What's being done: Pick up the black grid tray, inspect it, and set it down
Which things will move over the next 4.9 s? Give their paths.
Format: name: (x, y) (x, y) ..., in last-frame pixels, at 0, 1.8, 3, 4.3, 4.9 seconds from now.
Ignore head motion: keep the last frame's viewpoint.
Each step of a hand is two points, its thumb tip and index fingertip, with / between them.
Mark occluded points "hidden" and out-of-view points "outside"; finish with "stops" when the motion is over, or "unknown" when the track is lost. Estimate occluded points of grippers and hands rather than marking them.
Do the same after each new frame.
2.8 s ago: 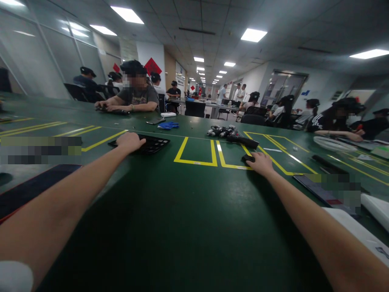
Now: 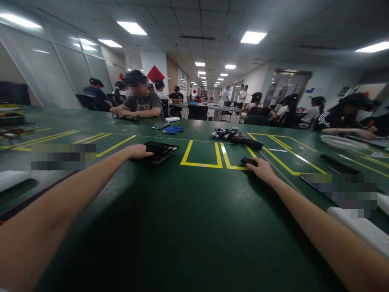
black grid tray: hidden (219, 188) (219, 188) hidden (127, 152)
small black plastic part: (249, 162) hidden hidden hidden (263, 164)
right hand: (247, 163)/(248, 160) (216, 189)/(206, 178) (215, 190)/(208, 173) (243, 157)/(247, 149) (210, 172)/(209, 166)

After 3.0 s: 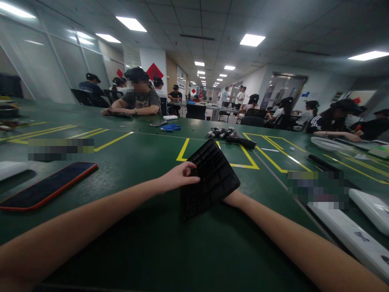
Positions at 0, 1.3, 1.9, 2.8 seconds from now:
black grid tray: (208, 179) hidden (125, 146) (125, 146)
right hand: (206, 183)/(201, 168) (235, 155)/(239, 148) (203, 168)/(203, 162) (248, 162)/(252, 157)

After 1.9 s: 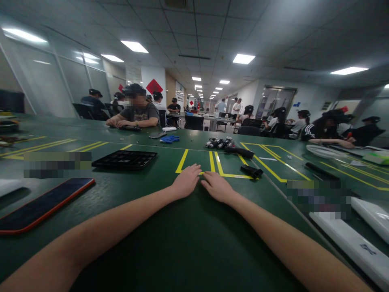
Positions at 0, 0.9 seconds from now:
left hand: (199, 180)/(203, 175) (193, 180)/(191, 179)
right hand: (204, 180)/(203, 174) (248, 172)/(252, 167)

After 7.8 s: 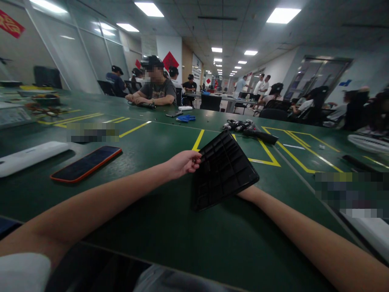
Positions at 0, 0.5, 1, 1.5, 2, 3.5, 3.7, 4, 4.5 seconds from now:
black grid tray: (223, 170) (213, 152) (158, 133) (159, 133) (159, 133) hidden hidden (195, 137) (217, 157)
small black plastic part: hidden hidden (251, 150) (259, 153) (259, 153) (251, 150) (251, 150) (226, 150) hidden
left hand: (204, 157)/(201, 158) (202, 156)/(197, 149) (161, 133)/(151, 134) (198, 167)/(208, 163) (216, 195)/(225, 178) unknown

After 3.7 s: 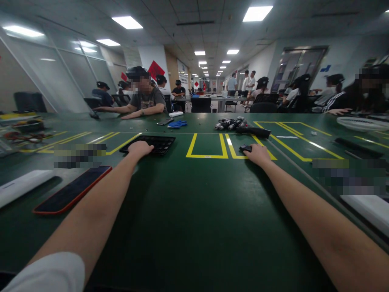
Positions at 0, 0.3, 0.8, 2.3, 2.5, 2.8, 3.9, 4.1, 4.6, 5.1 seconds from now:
black grid tray: hidden (187, 145) (210, 163) stops
small black plastic part: (246, 149) (220, 153) hidden hidden hidden hidden hidden hidden hidden hidden
right hand: (243, 151)/(248, 148) (218, 158)/(219, 151) (206, 172)/(201, 166) stops

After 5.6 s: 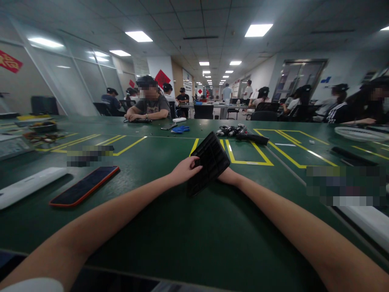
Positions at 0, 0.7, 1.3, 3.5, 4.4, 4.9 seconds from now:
black grid tray: (207, 164) (154, 147) (150, 148) hidden (210, 169) (211, 169)
left hand: (201, 168)/(199, 161) (156, 144)/(150, 146) (188, 161)/(194, 159) unknown
right hand: (205, 172)/(200, 168) (242, 153)/(247, 150) (198, 185)/(193, 177) (240, 156)/(243, 152) (206, 177)/(201, 168) (205, 176)/(198, 164)

